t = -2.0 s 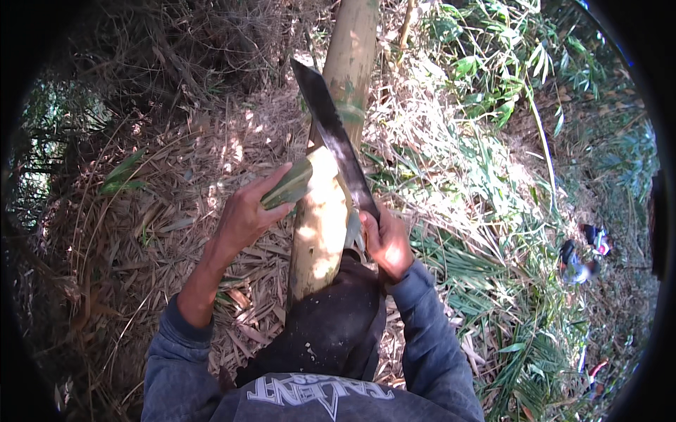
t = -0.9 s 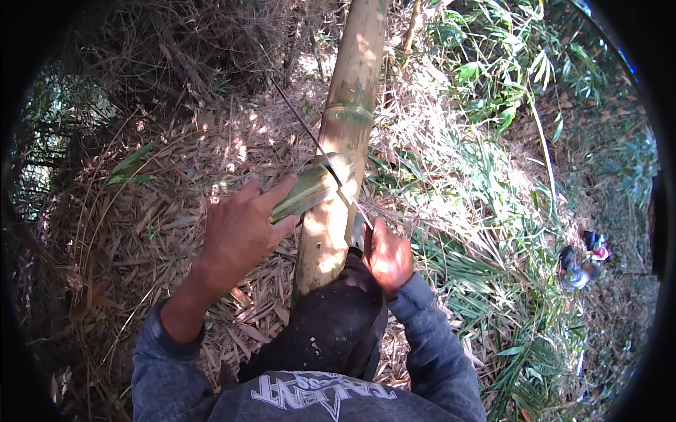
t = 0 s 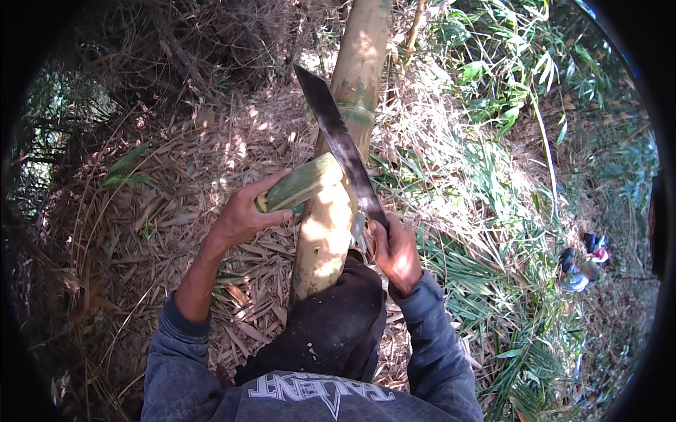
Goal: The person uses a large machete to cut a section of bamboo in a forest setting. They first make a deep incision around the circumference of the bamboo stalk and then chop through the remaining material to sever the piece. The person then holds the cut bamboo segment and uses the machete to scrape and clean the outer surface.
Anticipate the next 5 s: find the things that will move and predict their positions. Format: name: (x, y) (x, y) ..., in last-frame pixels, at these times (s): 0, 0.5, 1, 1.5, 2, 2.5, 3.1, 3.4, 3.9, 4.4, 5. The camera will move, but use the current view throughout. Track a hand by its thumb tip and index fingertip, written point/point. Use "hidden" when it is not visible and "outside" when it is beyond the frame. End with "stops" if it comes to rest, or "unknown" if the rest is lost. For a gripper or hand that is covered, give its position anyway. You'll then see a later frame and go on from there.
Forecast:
large black machete: (344, 148) (343, 157) (341, 150) (344, 150) (344, 143) (330, 162) (363, 139) (353, 144) stops
left hand: (289, 216)/(286, 170) (289, 218)/(286, 172) (291, 219)/(287, 172) (290, 221)/(287, 173) (278, 233)/(272, 184) (290, 230)/(281, 180) (291, 215)/(285, 166) (289, 211)/(287, 164) (292, 213)/(288, 163) (295, 211)/(292, 163) (267, 227)/(261, 180)
right hand: (373, 223)/(378, 226) (375, 223)/(382, 227) (371, 224)/(380, 228) (367, 225)/(372, 227) (374, 236)/(378, 226) (363, 233)/(373, 236) (384, 227)/(387, 231) (378, 221)/(383, 225) (375, 218)/(381, 227) (373, 217)/(379, 222) (380, 241)/(386, 236)

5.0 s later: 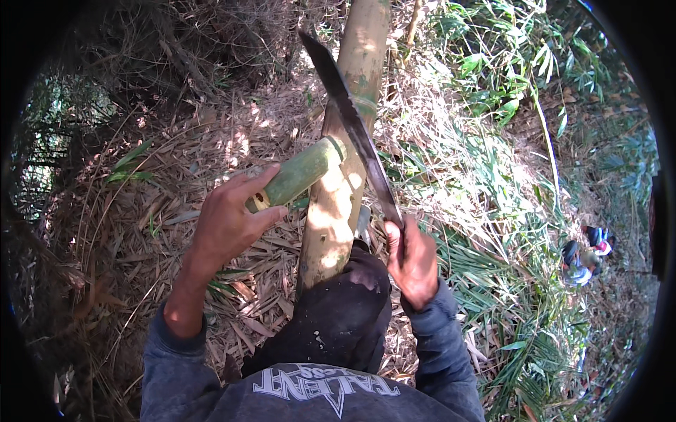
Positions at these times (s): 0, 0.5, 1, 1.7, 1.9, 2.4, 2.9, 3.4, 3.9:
large black machete: (358, 133) (350, 120) (355, 119) (367, 122) (360, 123) (354, 133) (348, 133) (338, 135) (341, 139)
short green bamboo segment: (299, 173) (310, 180) (313, 180) (319, 168) (317, 170) (314, 170) stops
left hand: (274, 215)/(268, 169) (293, 216)/(282, 175) (295, 218)/(285, 175) (297, 206)/(295, 160) (298, 205)/(294, 159) (298, 204)/(295, 159) (298, 205)/(291, 156) (285, 213)/(280, 165) (294, 209)/(291, 156)
right hand: (386, 227)/(392, 222) (373, 220)/(378, 211) (377, 222)/(384, 225) (384, 206)/(389, 212) (381, 205)/(387, 211) (383, 206)/(393, 213) (372, 206)/(379, 209) (372, 215)/(378, 209) (372, 216)/(383, 221)

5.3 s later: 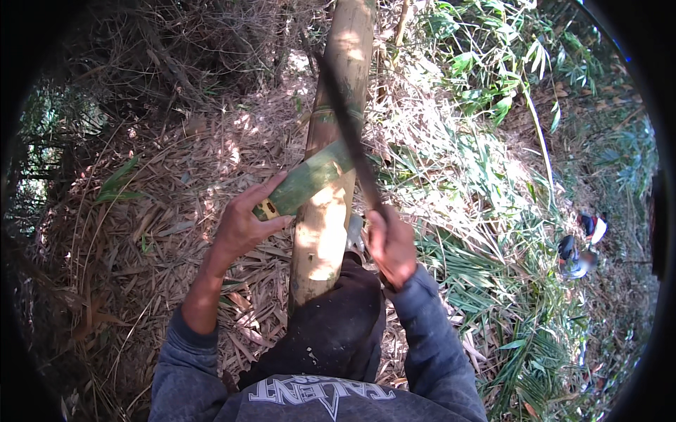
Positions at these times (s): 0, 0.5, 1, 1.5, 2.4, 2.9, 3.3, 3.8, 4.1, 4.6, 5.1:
large black machete: (352, 137) (391, 106) (360, 113) (345, 149) (317, 152) (323, 155) (342, 142) (336, 147) (351, 132) (342, 149) (318, 154)
short green bamboo segment: (305, 178) (304, 173) (304, 174) (299, 179) (297, 190) (297, 192) (297, 179) (297, 186) (303, 180) (295, 182) (290, 197)
left hand: (286, 223)/(281, 173) (281, 217)/(277, 166) (280, 218)/(278, 168) (284, 220)/(277, 171) (274, 228)/(270, 178) (276, 230)/(271, 181) (278, 219)/(274, 171) (280, 224)/(277, 175) (283, 219)/(279, 171) (283, 220)/(279, 171) (270, 236)/(264, 190)
right hand: (369, 214)/(374, 219) (375, 215)/(378, 218) (377, 220)/(381, 223) (363, 215)/(366, 220) (355, 228)/(366, 232) (357, 225)/(365, 228) (370, 217)/(374, 221) (362, 216)/(369, 221) (376, 215)/(376, 221) (362, 215)/(365, 221) (359, 233)/(363, 228)

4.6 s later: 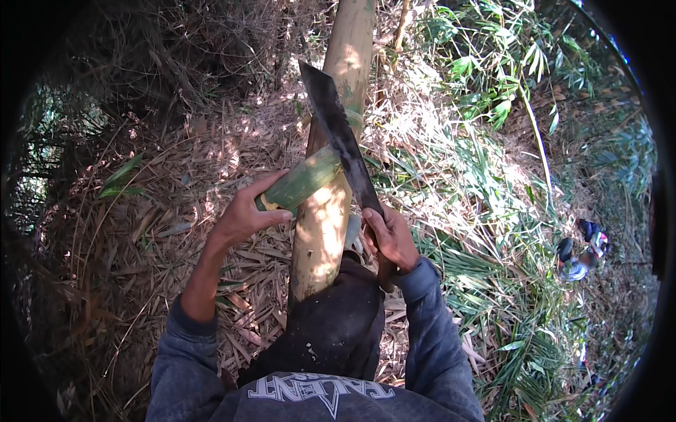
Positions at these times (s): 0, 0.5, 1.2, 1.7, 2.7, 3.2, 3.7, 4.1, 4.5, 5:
large black machete: (348, 150) (325, 153) (329, 122) (379, 124) (406, 120) (352, 166) (327, 151) (317, 159) (335, 119) (341, 130)
short green bamboo segment: (302, 180) (298, 193) (300, 190) (308, 182) (314, 182) (305, 188) (293, 188) (293, 190) (301, 186) (300, 183)
left hand: (289, 217)/(286, 170) (278, 230)/(272, 186) (283, 229)/(276, 184) (287, 221)/(284, 175) (290, 220)/(291, 178) (293, 226)/(287, 176) (276, 227)/(269, 179) (281, 223)/(273, 178) (288, 224)/(284, 176) (283, 220)/(282, 176)
right hand: (367, 214)/(369, 220) (364, 230)/(367, 225) (359, 232)/(367, 233) (380, 220)/(379, 223) (387, 219)/(388, 223) (372, 216)/(370, 232) (366, 231)/(370, 226) (352, 223)/(361, 227) (366, 222)/(371, 222) (369, 215)/(370, 211)

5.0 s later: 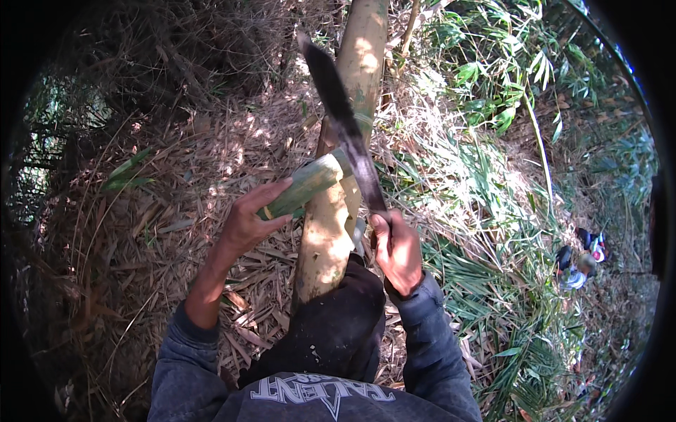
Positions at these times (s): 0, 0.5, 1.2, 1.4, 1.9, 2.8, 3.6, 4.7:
large black machete: (350, 132) (345, 155) (335, 136) (333, 158) (333, 158) (340, 158) (368, 124) (346, 159)
short green bamboo segment: (306, 184) (307, 188) (310, 195) (314, 192) (316, 195) (321, 198) (319, 185) (311, 188)
left hand: (289, 220)/(289, 176) (294, 219)/(295, 178) (290, 236)/(288, 187) (292, 234)/(290, 184) (297, 237)/(293, 184) (304, 238)/(294, 188) (295, 221)/(291, 175) (293, 220)/(289, 174)
right hand: (376, 218)/(376, 214) (371, 220)/(377, 222) (366, 229)/(373, 219) (363, 241)/(371, 224) (363, 240)/(374, 223) (369, 240)/(377, 225) (373, 217)/(380, 216) (378, 233)/(386, 233)

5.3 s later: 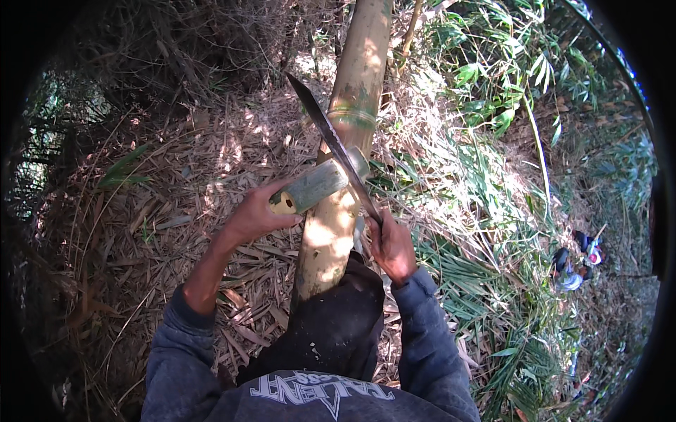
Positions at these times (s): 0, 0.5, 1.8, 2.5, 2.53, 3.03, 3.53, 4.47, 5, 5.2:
large black machete: (340, 154) (351, 145) (383, 316) (365, 313) stops
short green bamboo segment: (318, 183) (315, 184) (362, 279) (367, 274) (365, 273) (361, 277) (357, 273) (358, 276) (365, 282) (364, 278)
left hand: (295, 220)/(293, 174) (297, 218)/(288, 175) (373, 297)/(373, 275) (371, 297)/(372, 270) (370, 296)/(371, 270) (363, 299)/(369, 280) (360, 294)/(364, 276) (360, 295)/(369, 279) (366, 295)/(374, 287) (364, 293)/(372, 284)
right hand: (371, 222)/(378, 220) (373, 220)/(378, 220) (368, 341)/(393, 328) (347, 385)/(353, 378) (347, 385)/(353, 377) (331, 404)/(346, 390) (327, 407)/(344, 392) (333, 406)/(347, 392) (334, 402)/(344, 390) (333, 400)/(339, 394)

